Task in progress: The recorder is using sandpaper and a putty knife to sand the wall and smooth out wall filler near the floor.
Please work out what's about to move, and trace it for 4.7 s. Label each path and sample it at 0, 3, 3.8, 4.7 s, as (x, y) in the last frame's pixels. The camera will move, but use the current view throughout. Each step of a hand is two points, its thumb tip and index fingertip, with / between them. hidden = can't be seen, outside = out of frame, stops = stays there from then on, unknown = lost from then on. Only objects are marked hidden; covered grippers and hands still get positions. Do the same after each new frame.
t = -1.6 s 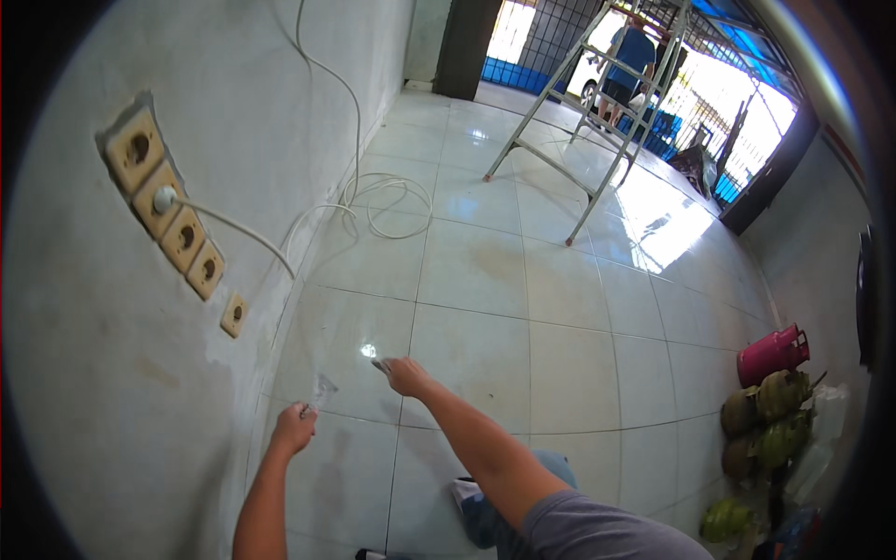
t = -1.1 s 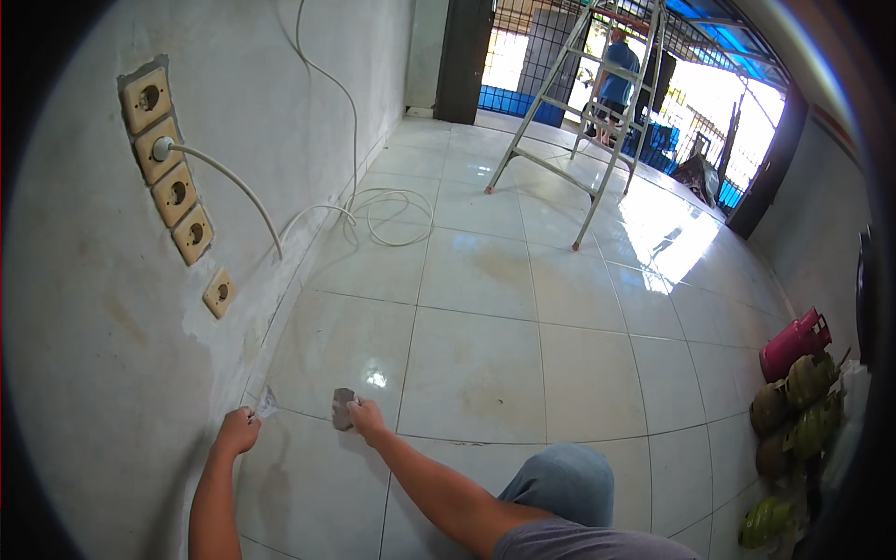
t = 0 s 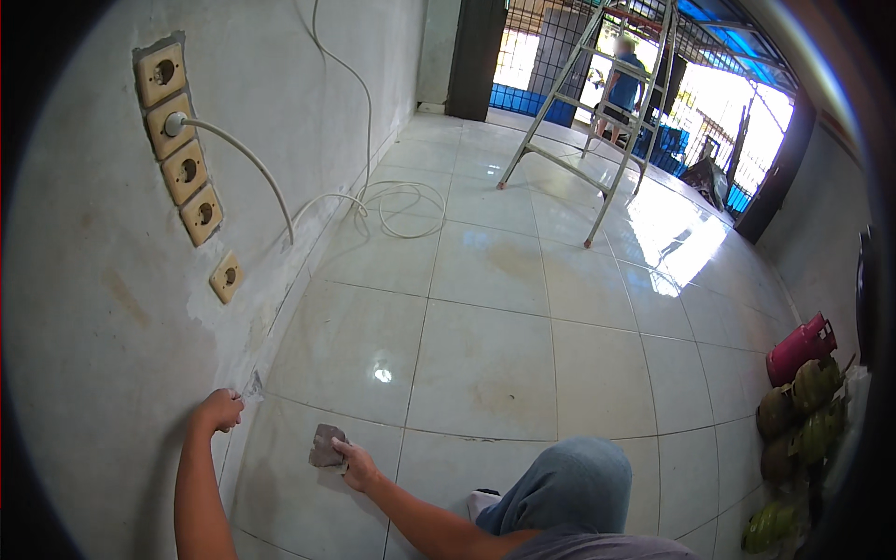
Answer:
metal putty knife: (249, 392) (285, 376) (249, 397) (243, 388)
folded brown sandpaper: (328, 445) (311, 415) (293, 425) (312, 421)
left hand: (241, 405)/(240, 409) (275, 384)/(271, 378) (239, 428)/(234, 420) (227, 414)/(224, 406)
right hand: (332, 438)/(322, 436) (323, 399)/(310, 402) (305, 418)/(293, 420) (319, 416)/(317, 426)

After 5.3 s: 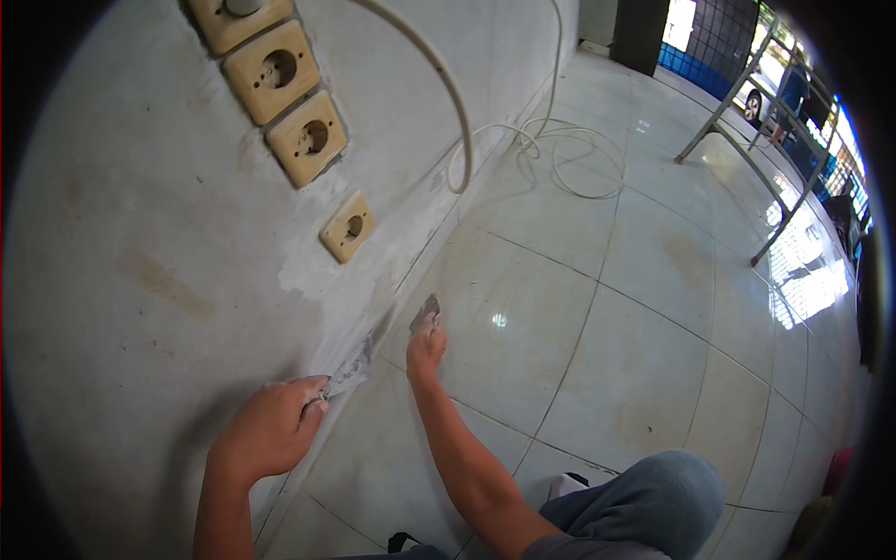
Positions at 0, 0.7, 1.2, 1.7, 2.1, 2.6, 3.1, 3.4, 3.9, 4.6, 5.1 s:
metal putty knife: (346, 375) (335, 378) (335, 384) (325, 378) (319, 377) (323, 397) (326, 395) (326, 390) (324, 391) (313, 386) (291, 348)
folded brown sandpaper: (426, 314) (423, 253) (406, 268) (407, 252) (397, 256) (451, 177) (457, 174) (411, 208) (409, 187) (357, 310) (408, 269)
left hand: (321, 404)/(319, 384) (312, 408)/(312, 390) (308, 409)/(308, 396) (299, 409)/(301, 392) (295, 406)/(294, 394) (296, 424)/(296, 407) (299, 422)/(303, 405) (298, 420)/(297, 405) (294, 420)/(297, 400) (289, 414)/(289, 399) (267, 374)/(267, 361)
right hand: (432, 313)/(429, 311) (415, 267)/(423, 250) (403, 278)/(410, 259) (405, 265)/(408, 245) (400, 265)/(406, 243) (448, 183)/(453, 173) (461, 169)/(460, 162) (410, 227)/(417, 202) (404, 208)/(407, 182) (365, 316)/(372, 289) (399, 285)/(410, 262)

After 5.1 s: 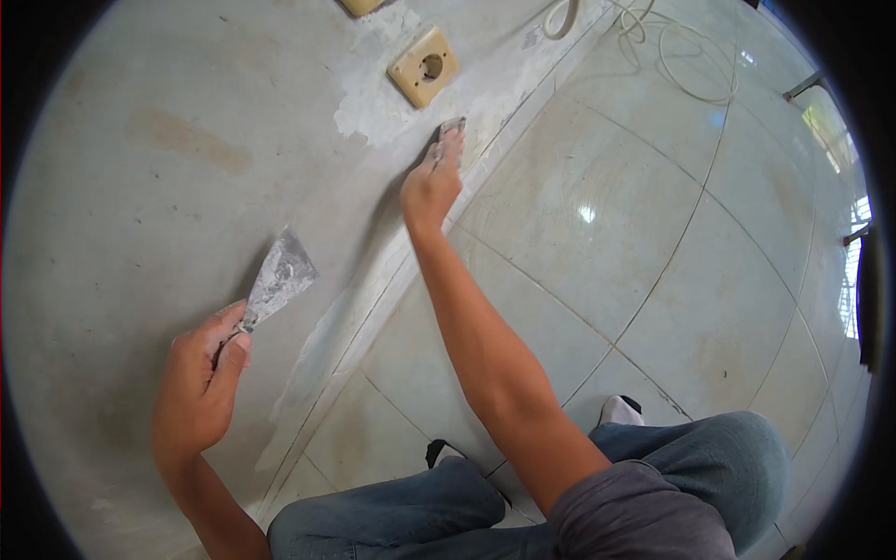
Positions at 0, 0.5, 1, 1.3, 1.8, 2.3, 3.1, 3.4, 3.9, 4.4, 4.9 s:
metal putty knife: (273, 287) (254, 301) (259, 318) (258, 311) (274, 326) (303, 320) (297, 332) (322, 338) (314, 335) (309, 336) (316, 335)
folded brown sandpaper: (447, 137) (311, 167) (357, 120) (295, 89) (322, 114) (439, 137) (402, 135) (466, 65) (415, 128) (346, 59) (372, 127)
left hand: (241, 339)/(245, 313) (220, 362)/(224, 331) (225, 382)/(228, 350) (225, 380)/(226, 345) (240, 384)/(239, 349) (267, 375)/(266, 342) (265, 381)/(265, 350) (285, 388)/(285, 355) (282, 383)/(281, 350) stops
right hand: (435, 159)/(449, 127) (327, 206)/(301, 154) (366, 158)/(353, 101) (303, 143)/(279, 68) (338, 150)/(321, 91) (431, 159)/(437, 121) (398, 159)/(399, 118) (455, 94)/(464, 52) (413, 157)/(412, 111) (352, 123)/(330, 65) (392, 157)/(369, 108)

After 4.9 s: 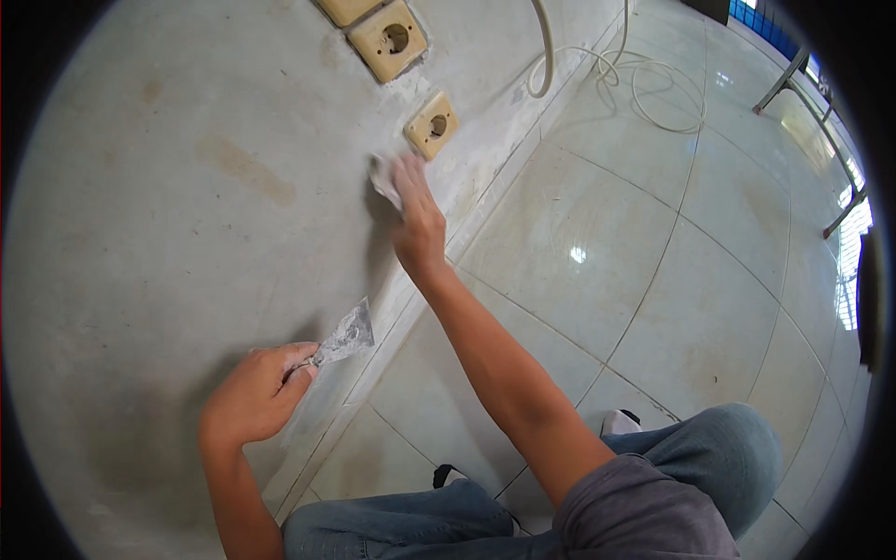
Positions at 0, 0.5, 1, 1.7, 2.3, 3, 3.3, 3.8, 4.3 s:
metal putty knife: (343, 339) (345, 341) (346, 338) (319, 346) (327, 353) (335, 350) stops
folded brown sandpaper: (392, 179) (407, 193) (449, 190) (469, 167) (487, 157) (468, 160) (459, 155) (482, 176) (439, 222)
left hand: (311, 372)/(311, 352) (313, 370)/(313, 352) (314, 369)/(314, 350) (293, 375)/(294, 359) (298, 377)/(302, 365) (303, 378)/(307, 366) stops
right hand: (408, 205)/(391, 164) (415, 208)/(408, 172) (440, 218)/(453, 184) (463, 198)/(474, 163) (480, 185)/(487, 153) (466, 183)/(468, 150) (455, 185)/(458, 146) (475, 197)/(483, 163) (436, 245)/(445, 211)

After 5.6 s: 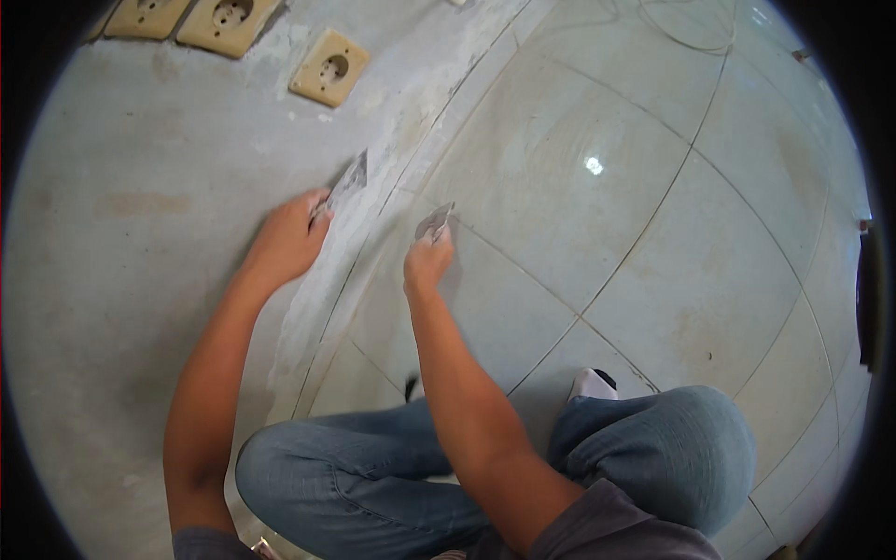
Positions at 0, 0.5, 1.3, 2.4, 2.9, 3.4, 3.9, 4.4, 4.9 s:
metal putty knife: (344, 186) (396, 146) (407, 119) (446, 133) (456, 125) (467, 107) (485, 81) (494, 69) (498, 69)
folded brown sandpaper: (435, 223) (475, 208) (500, 213) (530, 234) (547, 230) (555, 232) (555, 234) (563, 238) (569, 238)
left hand: (323, 208)/(319, 193) (384, 171)/(377, 174) (405, 150)/(396, 148) (446, 161)/(438, 164) (458, 149)/(454, 159) (474, 129)/(471, 138) (493, 97)/(491, 111) (500, 84)/(500, 99) (496, 81)/(504, 94)
right hand: (426, 230)/(433, 214) (477, 217)/(477, 203) (506, 223)/(501, 209) (536, 246)/(532, 231) (552, 244)/(550, 228) (563, 247)/(558, 232) (562, 247)/(558, 232) (569, 249)/(565, 234) (577, 249)/(574, 233)

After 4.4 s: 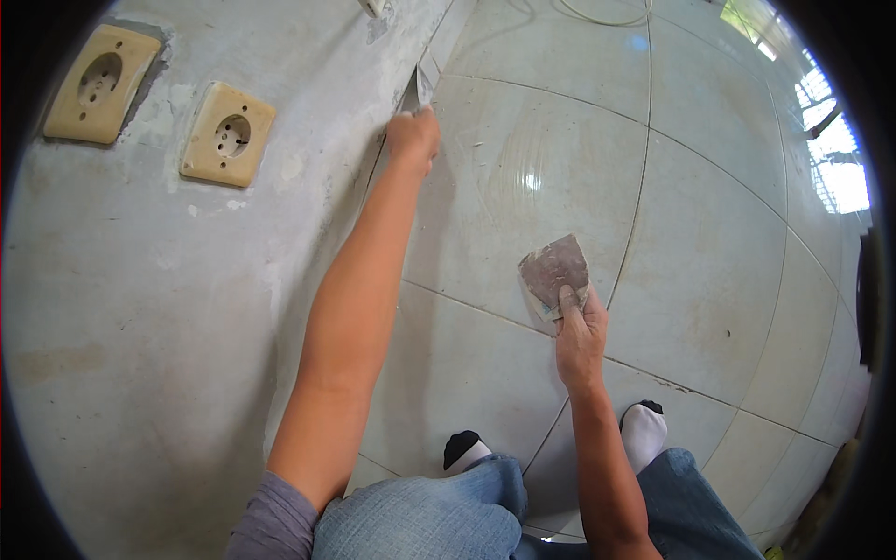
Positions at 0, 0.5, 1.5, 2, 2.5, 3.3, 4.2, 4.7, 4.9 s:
metal putty knife: (419, 94) (425, 92) (419, 107) (412, 108) (428, 90) (437, 68) (414, 115) (421, 72) (410, 121)
folded brown sandpaper: (554, 276) (561, 274) (561, 272) (547, 279) (543, 277) (541, 287) (542, 287) (538, 285) (547, 283)
left hand: (429, 110)/(431, 128) (426, 107)/(437, 120) (413, 123)/(427, 139) (409, 123)/(422, 139) (428, 106)/(445, 121) (433, 76)/(446, 93) (411, 134)/(429, 144) (417, 84)/(433, 98) (405, 136)/(423, 147)
right hand: (567, 287)/(555, 270) (574, 284)/(564, 266) (574, 282)/(563, 265) (561, 289)/(550, 271) (556, 291)/(543, 273) (554, 296)/(543, 278) (553, 298)/(541, 284) (553, 296)/(541, 280) (558, 295)/(548, 277)

